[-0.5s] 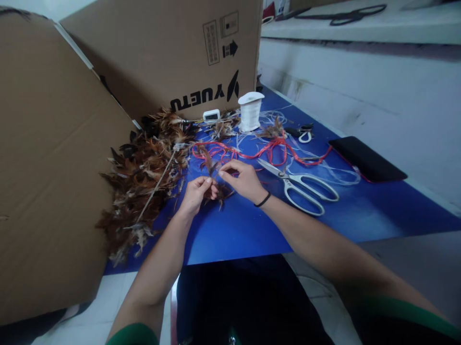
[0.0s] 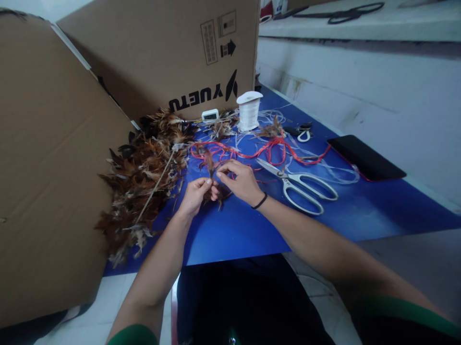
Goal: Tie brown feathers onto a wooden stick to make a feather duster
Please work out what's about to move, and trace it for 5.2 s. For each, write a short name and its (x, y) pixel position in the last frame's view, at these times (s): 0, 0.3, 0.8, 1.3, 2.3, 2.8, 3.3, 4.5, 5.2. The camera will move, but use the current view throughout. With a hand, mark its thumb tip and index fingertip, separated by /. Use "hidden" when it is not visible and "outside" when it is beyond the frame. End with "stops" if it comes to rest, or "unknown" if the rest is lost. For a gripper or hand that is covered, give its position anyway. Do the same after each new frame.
small bunch of brown feathers: (209, 164) (210, 164) (195, 161) (193, 160) (204, 165) (206, 163) (211, 166) (205, 164) (192, 161)
single brown feather: hidden hidden (217, 192) (218, 191) (214, 179) (215, 169) (219, 168) hidden hidden
left hand: (214, 180)/(216, 184) (214, 181)/(215, 185) (201, 172)/(203, 177) (200, 172)/(202, 177) (207, 177)/(208, 181) (212, 179)/(212, 184) (216, 180)/(216, 185) (209, 178)/(210, 182) (200, 173)/(201, 178)
right hand: (221, 173)/(218, 175) (220, 174)/(217, 175) (222, 178)/(220, 177) (224, 188)/(219, 186) (222, 176)/(218, 177) (220, 175)/(216, 178) (222, 172)/(219, 175) (229, 163)/(227, 163) (221, 190)/(216, 193)

